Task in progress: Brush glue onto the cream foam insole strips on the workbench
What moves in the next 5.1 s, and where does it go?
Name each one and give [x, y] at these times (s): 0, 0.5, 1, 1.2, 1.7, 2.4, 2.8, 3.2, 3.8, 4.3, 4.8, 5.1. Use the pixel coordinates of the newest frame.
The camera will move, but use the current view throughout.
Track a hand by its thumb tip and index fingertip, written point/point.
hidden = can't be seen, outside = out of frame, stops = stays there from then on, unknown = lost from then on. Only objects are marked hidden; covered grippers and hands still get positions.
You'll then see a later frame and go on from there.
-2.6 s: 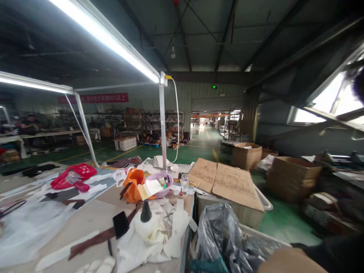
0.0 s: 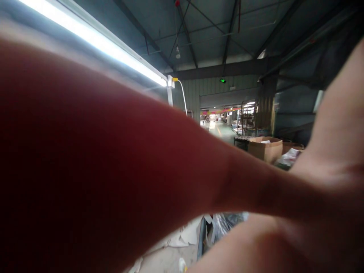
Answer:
yellow-handled glue brush: hidden hidden hidden [176, 268] [172, 263] [161, 256] [162, 254] [165, 258] outside outside outside outside

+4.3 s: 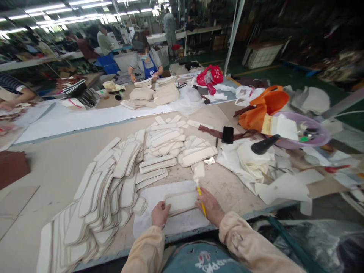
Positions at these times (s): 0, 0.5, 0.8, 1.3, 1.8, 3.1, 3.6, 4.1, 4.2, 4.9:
yellow-handled glue brush: [201, 198] [196, 204] [217, 197] [210, 196] [202, 194] [173, 192] [191, 193] [208, 194] [211, 200] [192, 209]
cream foam insole strip: [182, 201] [184, 201] [190, 200] [185, 200] [177, 206] [138, 198] [115, 167] [127, 161] [130, 160] [130, 160]
beige rounded backing piece: [183, 209] [183, 209] [190, 208] [185, 208] [173, 213] hidden hidden hidden hidden hidden
left hand: [168, 204]/[168, 206] [168, 205]/[167, 206] [170, 206]/[169, 206] [174, 201]/[172, 201] [157, 185]/[161, 180] [137, 190]/[139, 181] [118, 167]/[119, 158] unknown
right hand: [199, 204]/[197, 201] [195, 213]/[192, 206] [213, 204]/[212, 197] [203, 203]/[204, 194] [189, 198]/[195, 192] [163, 198]/[172, 193] unknown

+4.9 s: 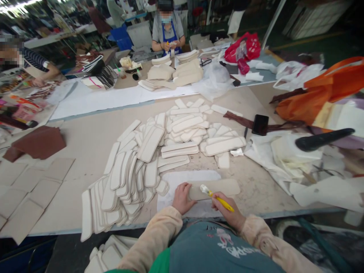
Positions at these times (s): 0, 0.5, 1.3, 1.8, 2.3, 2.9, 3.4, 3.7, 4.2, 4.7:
yellow-handled glue brush: [220, 200] [226, 202] [216, 202] [206, 197] [245, 193] [209, 200] [249, 196] [236, 197] [222, 201] [218, 207]
left hand: [196, 204]/[192, 185] [190, 197]/[193, 188] [194, 202]/[190, 182] stops
right hand: [214, 200]/[213, 203] [220, 200]/[219, 202] [210, 201]/[209, 204] [202, 196]/[201, 199] [237, 190]/[236, 193] [205, 200]/[204, 204] [242, 194]/[240, 196] [232, 196]/[231, 196] [218, 200]/[216, 201] [214, 207]/[212, 209]

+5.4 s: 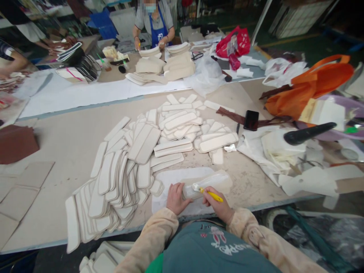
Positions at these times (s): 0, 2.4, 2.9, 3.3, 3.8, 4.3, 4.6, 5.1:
yellow-handled glue brush: [210, 194] hidden hidden hidden [251, 202] [252, 196] [249, 195] [234, 180]
cream foam insole strip: [172, 144] [172, 144] [177, 142] [178, 142] [176, 147] [226, 210] [221, 208] [210, 187]
left hand: [192, 201]/[185, 184] [170, 153]/[168, 147] [168, 150]/[168, 145] [170, 152]/[169, 146] [167, 142]/[168, 143] [207, 203]/[206, 204] [194, 213]/[192, 210] [186, 190]/[182, 186]

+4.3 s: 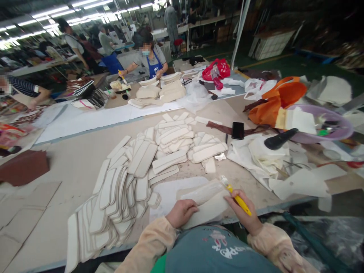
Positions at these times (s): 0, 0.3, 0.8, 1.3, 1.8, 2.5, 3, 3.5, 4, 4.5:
yellow-handled glue brush: [237, 199] [237, 199] [225, 186] [223, 186] [224, 185] [217, 193] [230, 188] [230, 189] [239, 186] [238, 187]
cream foam insole strip: [208, 209] [207, 211] [200, 194] [200, 193] [200, 194] [197, 195] [202, 194] [202, 195] [199, 176] [194, 179]
beige rounded backing piece: [200, 193] [200, 193] [200, 193] [200, 193] [200, 193] [200, 193] [205, 198] [207, 199] hidden hidden
left hand: [198, 208]/[198, 211] [188, 221]/[187, 220] [182, 200]/[178, 197] [182, 201]/[178, 197] [181, 200]/[178, 196] [181, 199]/[180, 195] [182, 200]/[180, 198] [199, 185]/[194, 184] [167, 152]/[168, 150] [159, 161]/[162, 156]
right hand: [229, 198]/[233, 198] [229, 200]/[233, 199] [219, 187]/[221, 187] [219, 186]/[221, 187] [219, 186]/[220, 185] [216, 200]/[214, 195] [225, 190]/[224, 185] [222, 195]/[223, 187] [225, 187]/[231, 184] [221, 189]/[230, 184]

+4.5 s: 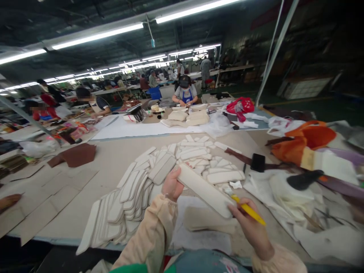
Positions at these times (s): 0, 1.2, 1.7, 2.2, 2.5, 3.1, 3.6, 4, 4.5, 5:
yellow-handled glue brush: [248, 210] [224, 205] [228, 211] [231, 217] [233, 229] [207, 224] [233, 222] [227, 231] [204, 226] [239, 229]
cream foam insole strip: [206, 190] [187, 195] [156, 170] [161, 164] stops
left hand: [182, 167]/[185, 164] [180, 194]/[181, 186] [156, 169]/[157, 163] [160, 161]/[160, 157] [186, 220]/[186, 200] [194, 230]/[192, 211] stops
right hand: [231, 207]/[240, 206] [208, 204]/[216, 202] unknown

